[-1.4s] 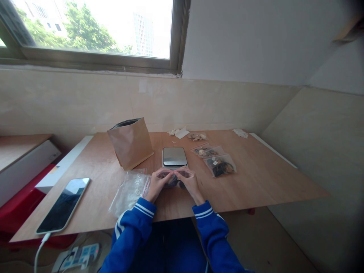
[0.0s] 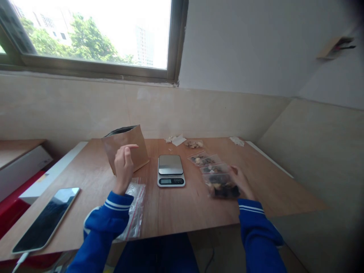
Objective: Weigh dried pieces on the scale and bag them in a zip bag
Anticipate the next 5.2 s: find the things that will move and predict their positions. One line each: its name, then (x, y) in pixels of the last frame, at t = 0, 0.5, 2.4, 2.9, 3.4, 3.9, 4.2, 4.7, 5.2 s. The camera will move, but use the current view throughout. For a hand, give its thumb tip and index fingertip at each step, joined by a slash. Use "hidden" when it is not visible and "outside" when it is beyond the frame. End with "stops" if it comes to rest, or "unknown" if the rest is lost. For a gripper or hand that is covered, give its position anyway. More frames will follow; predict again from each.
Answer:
filled clear zip bag: (222, 183) (212, 176) stops
brown paper pouch with red label: (127, 149) (128, 152) (138, 165) (138, 163) stops
left hand: (127, 149)/(137, 147) (118, 130)/(118, 132) (141, 174)/(135, 182) (144, 167)/(138, 176) (144, 162)/(136, 171) (140, 160)/(133, 169) (139, 162)/(131, 171) (140, 174)/(134, 182) (138, 172)/(133, 179)
right hand: (228, 166)/(228, 169) (214, 169)/(221, 168) (139, 177)/(132, 171) (151, 175)/(144, 179) (171, 161)/(169, 157) (176, 161)/(174, 152) (166, 168)/(157, 164) (131, 167)/(131, 166) (141, 172)/(137, 170)

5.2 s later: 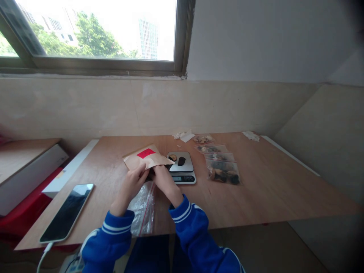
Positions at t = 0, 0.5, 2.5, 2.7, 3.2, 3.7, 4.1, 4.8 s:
second bunch of dried pieces: hidden (155, 163) (187, 160) stops
third bunch of dried pieces: hidden hidden hidden hidden (154, 175) (183, 172) (181, 167) (180, 166)
left hand: (148, 170)/(143, 177) (143, 162)/(138, 168) (149, 175)/(139, 179) (149, 176)/(140, 181) (148, 173)/(139, 178) stops
right hand: (150, 169)/(146, 167) (157, 170)/(152, 169) (139, 166)/(138, 166) (136, 166)/(138, 166) (150, 178)/(147, 172) (183, 174)/(183, 171) (184, 168)/(181, 164) (171, 184)/(161, 181)

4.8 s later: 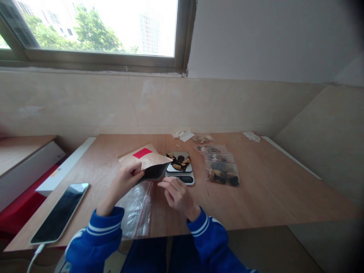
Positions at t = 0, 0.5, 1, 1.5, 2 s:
left hand: (142, 171)/(133, 177) (138, 176)/(127, 185) (140, 177)/(129, 186) (137, 173)/(126, 182) (136, 168)/(126, 176)
right hand: (168, 186)/(158, 183) (144, 179)/(137, 175) unknown

